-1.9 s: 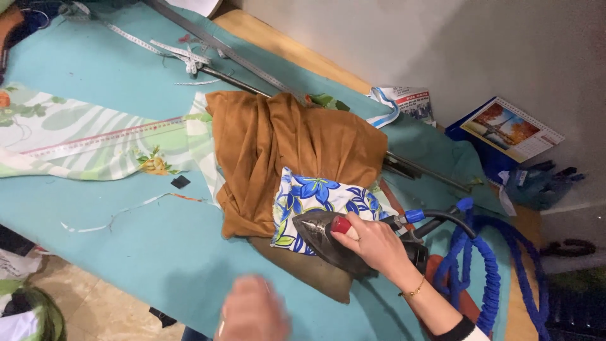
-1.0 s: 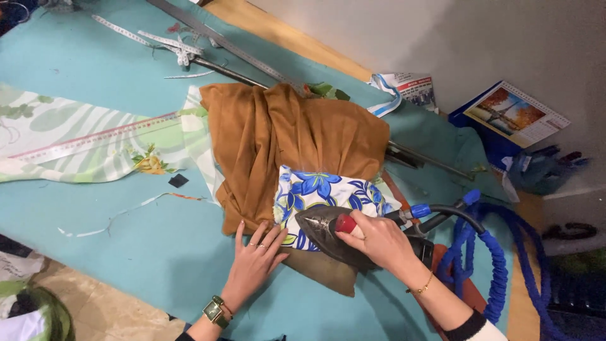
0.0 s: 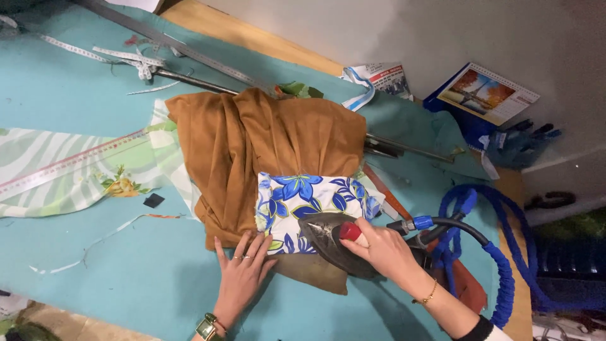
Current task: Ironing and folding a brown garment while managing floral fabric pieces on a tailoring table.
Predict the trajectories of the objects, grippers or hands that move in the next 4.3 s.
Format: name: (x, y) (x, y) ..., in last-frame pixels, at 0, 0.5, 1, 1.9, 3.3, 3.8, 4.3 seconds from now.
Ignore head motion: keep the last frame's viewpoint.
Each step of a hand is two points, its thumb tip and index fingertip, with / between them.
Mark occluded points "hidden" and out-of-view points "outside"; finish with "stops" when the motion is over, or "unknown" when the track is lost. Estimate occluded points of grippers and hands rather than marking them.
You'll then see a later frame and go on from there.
steam iron with red handle: (352, 242) (404, 288) (461, 317) (432, 300) stops
blue floral cloth: (307, 207) (307, 207) (311, 213) (104, 132) stops
brown pleated garment: (263, 152) (263, 152) (263, 152) (263, 152) (237, 190) (229, 218) (219, 255)
left hand: (275, 259)/(271, 235) (275, 257)/(271, 234) (274, 237)/(279, 237) (241, 228)/(241, 222) (276, 226)/(278, 232) unknown
right hand: (346, 243)/(361, 229) (397, 276)/(414, 275) (463, 293)/(481, 300) (359, 249)/(360, 224) unknown

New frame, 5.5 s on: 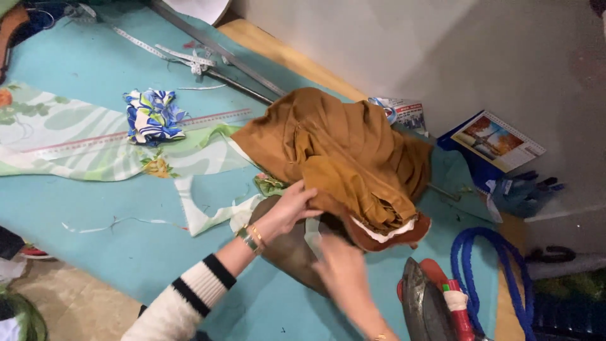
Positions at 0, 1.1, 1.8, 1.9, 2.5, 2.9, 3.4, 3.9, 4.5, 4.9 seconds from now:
blue floral cloth: (153, 116) (153, 116) (153, 116) (153, 116) (153, 116) (153, 116) (153, 116) (153, 116) (145, 106) (261, 303)
brown pleated garment: (341, 161) (336, 164) (336, 168) stops
left hand: (316, 189)/(323, 183) (303, 226)/(297, 216) (305, 234)/(310, 231) (304, 232)/(308, 226) (300, 261)/(304, 249) (299, 257)/(300, 243) (237, 264)/(237, 252) (125, 170)/(122, 163) (138, 110)/(142, 114) (262, 278)/(263, 276)
right hand: (321, 263)/(319, 237) (383, 222)/(386, 226) (317, 268)/(318, 246) (307, 266)/(309, 241) (318, 257)/(320, 234) (313, 257)/(319, 230) (302, 256)/(305, 230) (306, 253)/(320, 226) (311, 251)/(329, 226) (276, 285)/(282, 265)

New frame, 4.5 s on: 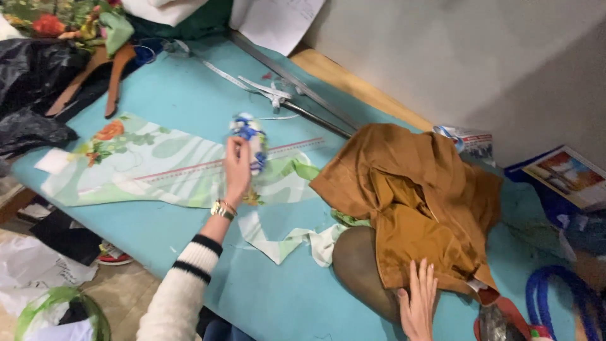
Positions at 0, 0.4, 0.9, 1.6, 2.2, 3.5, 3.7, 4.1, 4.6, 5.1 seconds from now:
blue floral cloth: (249, 140) (368, 339) outside outside stops
left hand: (248, 145)/(249, 148) (395, 323)/(390, 319) (403, 314)/(421, 288) (414, 300)/(408, 262) (405, 308)/(414, 278) (399, 267)/(395, 253) (399, 268)/(392, 252) (398, 264)/(393, 252) (402, 300)/(405, 279) (402, 301)/(406, 266)
right hand: (402, 286)/(415, 260) (378, 321)/(380, 300) outside (423, 291)/(418, 268) (423, 289)/(422, 269) (402, 273)/(403, 274) (400, 275)/(402, 275) (397, 277)/(398, 277) (414, 264)/(413, 258) (405, 292)/(404, 266)

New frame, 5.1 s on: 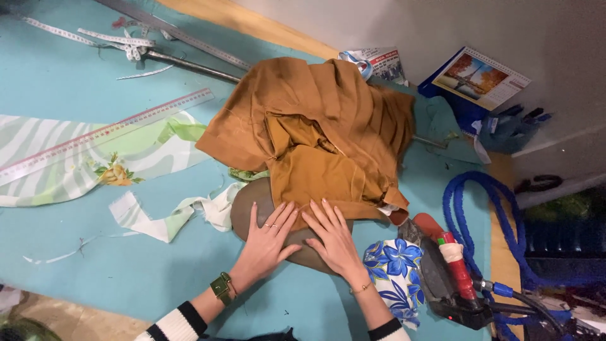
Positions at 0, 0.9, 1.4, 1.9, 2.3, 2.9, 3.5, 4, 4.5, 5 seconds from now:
blue floral cloth: (395, 277) (395, 277) (388, 275) (386, 279) (411, 272) (387, 260) stops
left hand: (303, 248)/(300, 212) (304, 228)/(309, 225) (302, 227)/(308, 218) (299, 230)/(305, 214) (298, 229)/(303, 214) (298, 232)/(290, 212) (293, 224)/(289, 211) (293, 225)/(288, 211) (294, 224)/(288, 211) (293, 224)/(296, 216)
right hand: (306, 238)/(303, 212) (363, 234)/(376, 213) (403, 297)/(407, 289) (407, 292)/(406, 293) (438, 274)/(440, 276) (317, 226)/(311, 216) (297, 218)/(302, 221) (300, 214)/(302, 216) (301, 213)/(299, 213) (309, 211)/(309, 204)

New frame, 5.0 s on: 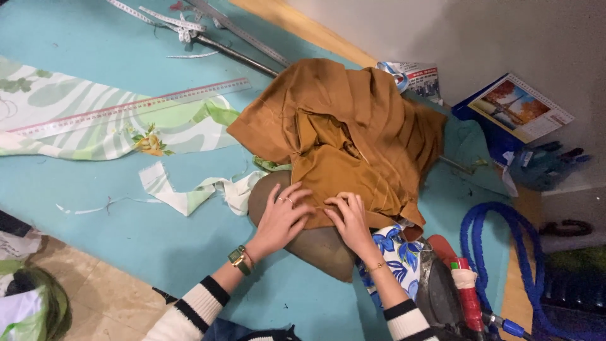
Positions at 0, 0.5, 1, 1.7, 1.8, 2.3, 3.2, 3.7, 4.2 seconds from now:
blue floral cloth: (398, 265) (398, 265) (392, 267) (395, 275) (392, 273) (464, 333) (319, 276) (314, 296) (314, 296)
left hand: (309, 219)/(313, 211) (314, 223)/(317, 217) (314, 221)/(322, 211) (310, 219)/(317, 214) (310, 220)/(316, 214) (307, 216)/(315, 212) (305, 205)/(313, 200) (308, 207)/(313, 193) (309, 211)/(312, 193)
right hand: (327, 209)/(327, 202) (365, 227)/(372, 216) (369, 283)/(369, 280) (366, 246)/(374, 247) (379, 249)/(382, 249) outside (335, 285)/(340, 286) (313, 216)/(316, 209) (310, 215)/(312, 217)

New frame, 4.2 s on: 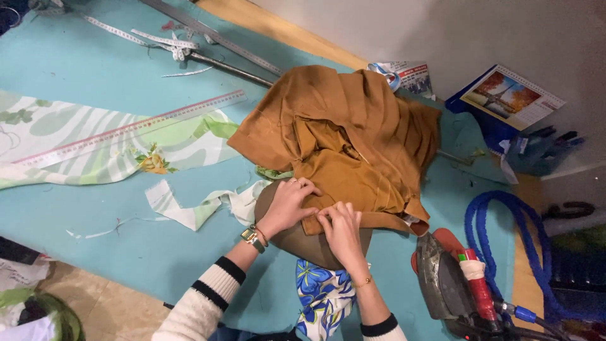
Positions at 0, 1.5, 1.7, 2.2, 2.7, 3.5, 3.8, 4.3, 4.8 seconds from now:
left hand: (317, 215)/(318, 197) (321, 248)/(318, 230) (321, 248)/(318, 230) (321, 247)/(320, 230) (321, 245)/(321, 230) (322, 246)/(322, 228) (323, 245)/(322, 226) (322, 240)/(321, 223) (322, 240)/(323, 225)
right hand: (319, 219)/(320, 221) (325, 216)/(327, 223) (321, 219)/(327, 219) (327, 219)/(326, 216) (315, 218)/(321, 217) (320, 221)/(320, 219) (324, 220)/(330, 221) (318, 213)/(322, 218) (325, 205)/(321, 205)

